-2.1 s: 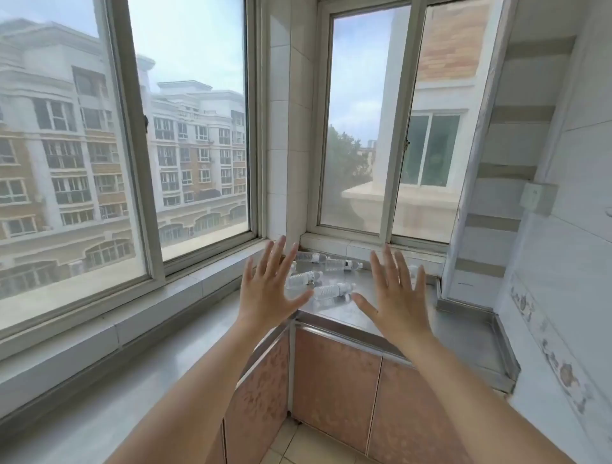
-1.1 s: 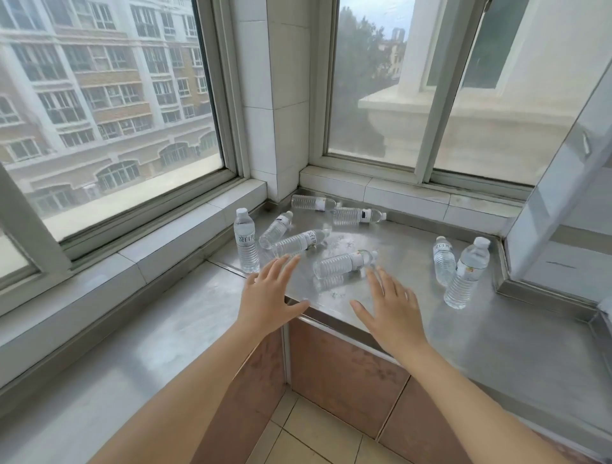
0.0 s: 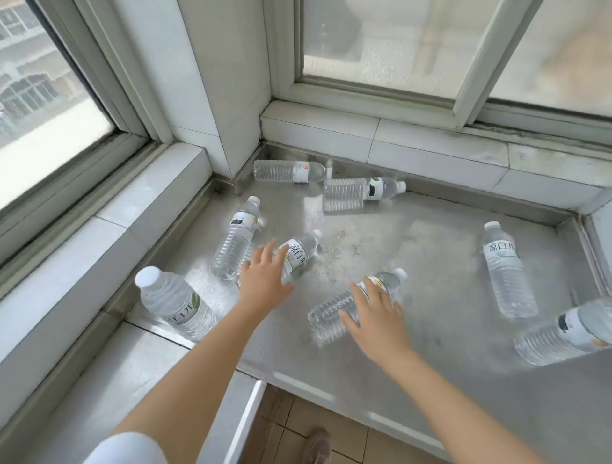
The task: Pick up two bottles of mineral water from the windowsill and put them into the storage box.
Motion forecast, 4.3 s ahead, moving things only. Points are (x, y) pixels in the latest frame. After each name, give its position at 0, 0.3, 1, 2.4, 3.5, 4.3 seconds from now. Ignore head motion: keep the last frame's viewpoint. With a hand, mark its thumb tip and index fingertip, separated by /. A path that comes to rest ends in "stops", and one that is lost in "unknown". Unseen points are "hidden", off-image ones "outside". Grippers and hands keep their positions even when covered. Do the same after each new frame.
clear water bottle with white cap: (290, 256) (291, 257) (291, 270) outside hidden hidden
clear water bottle with white cap: (354, 302) (355, 300) (359, 308) outside hidden hidden
left hand: (290, 283)/(284, 243) (287, 277)/(286, 241) (304, 275)/(285, 252) outside unknown
right hand: (342, 309)/(352, 283) (335, 303)/(343, 291) (341, 306)/(378, 274) outside unknown

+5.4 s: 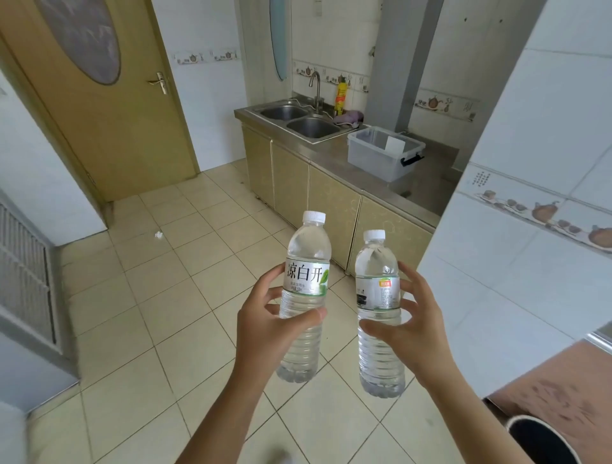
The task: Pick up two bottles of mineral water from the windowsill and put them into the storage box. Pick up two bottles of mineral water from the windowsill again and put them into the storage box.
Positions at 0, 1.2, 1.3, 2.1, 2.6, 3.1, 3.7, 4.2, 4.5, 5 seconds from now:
clear water bottle with white cap: (305, 298) (376, 143) (383, 135) (404, 142) (404, 158) (405, 153) (405, 148) (405, 148) hidden hidden
clear water bottle with white cap: (379, 314) (404, 144) (410, 136) (418, 126) (420, 138) (419, 142) (418, 142) (418, 142) hidden hidden
left hand: (327, 315)/(291, 266) (386, 133)/(377, 113) (392, 127)/(384, 106) (404, 133)/(404, 120) (403, 147)/(404, 138) (406, 143)/(405, 131) (416, 123)/(418, 113) (410, 152)/(425, 154) (373, 176)/(395, 180) (358, 243)/(387, 256)
right hand: (363, 326)/(394, 266) (395, 144)/(415, 122) (400, 136)/(422, 116) (409, 125)/(431, 112) (409, 140)/(425, 125) (412, 141)/(430, 135) (426, 124)/(434, 126) (408, 160)/(422, 167) (358, 185)/(372, 199) (319, 247)/(321, 274)

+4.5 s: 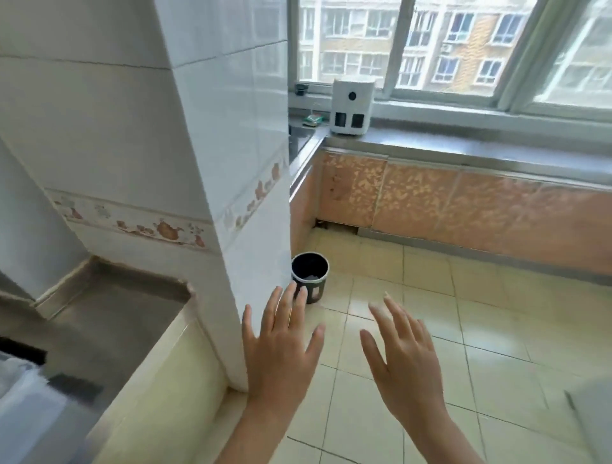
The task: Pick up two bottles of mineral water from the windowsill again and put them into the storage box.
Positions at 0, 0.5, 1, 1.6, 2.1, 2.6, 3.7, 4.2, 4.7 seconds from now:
left hand: (320, 323)/(303, 294) (483, 280)/(468, 254) (537, 221)/(531, 204) outside outside outside outside outside outside
right hand: (367, 333)/(372, 309) (535, 312)/(541, 301) (566, 233)/(579, 233) outside outside outside outside outside outside

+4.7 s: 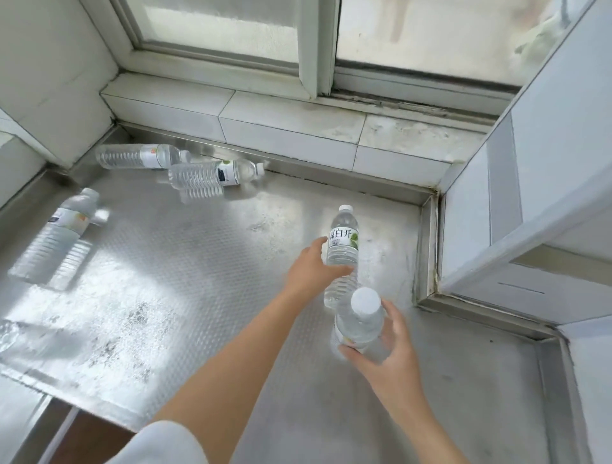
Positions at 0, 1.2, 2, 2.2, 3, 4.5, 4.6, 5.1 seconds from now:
clear water bottle with white cap: (341, 254) (271, 343) hidden hidden hidden hidden hidden hidden
clear water bottle with white cap: (359, 323) (382, 422) hidden hidden hidden hidden hidden hidden
left hand: (354, 267)/(326, 237) (268, 413)/(242, 299) unknown
right hand: (339, 349)/(375, 298) (337, 443)/(417, 416) unknown

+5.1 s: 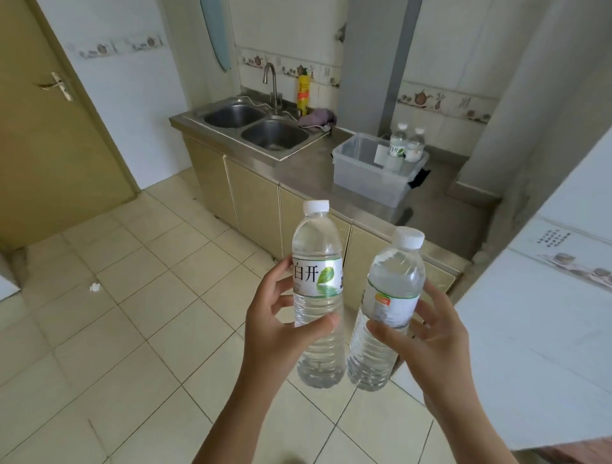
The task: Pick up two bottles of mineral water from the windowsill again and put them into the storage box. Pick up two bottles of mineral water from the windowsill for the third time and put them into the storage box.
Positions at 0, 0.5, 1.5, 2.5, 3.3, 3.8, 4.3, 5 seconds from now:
clear water bottle with white cap: (318, 295) (351, 174) (393, 129) (392, 152) (391, 149) (391, 149) hidden hidden
clear water bottle with white cap: (386, 309) (389, 192) (411, 140) (409, 154) (408, 154) (408, 154) hidden hidden
left hand: (339, 326)/(301, 262) (363, 193)/(342, 156) (397, 143)/(392, 121) (394, 163)/(391, 149) (424, 147)/(434, 147) (403, 214)/(424, 218) (415, 328)/(450, 345) outside
right hand: (369, 333)/(406, 276) (377, 201)/(398, 171) (397, 143)/(420, 129) (398, 154)/(419, 141) (426, 157)/(443, 157) (397, 222)/(420, 232) (392, 336)/(420, 367) outside

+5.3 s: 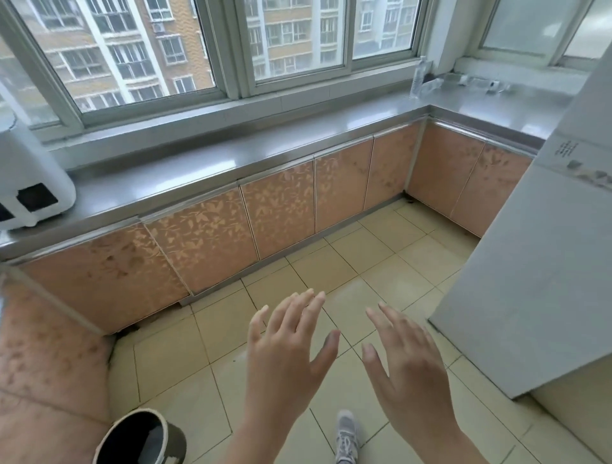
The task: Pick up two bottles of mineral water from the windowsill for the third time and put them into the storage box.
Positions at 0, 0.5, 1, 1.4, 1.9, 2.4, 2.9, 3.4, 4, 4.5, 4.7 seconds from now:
left hand: (332, 330)/(319, 298) (356, 184)/(347, 166) (375, 122)/(371, 112) (401, 104)/(400, 97) (431, 82)/(428, 77) (438, 68)/(435, 65) (438, 60)/(433, 54) (426, 80)/(416, 68) stops
right hand: (369, 345)/(368, 313) (378, 189)/(381, 175) (390, 123)/(397, 118) (415, 102)/(420, 103) (442, 82)/(446, 80) (448, 64)/(451, 66) (443, 56)/(444, 60) (437, 65)/(437, 68) (425, 85)/(437, 83) (431, 83)/(432, 79) (431, 77)/(434, 73)

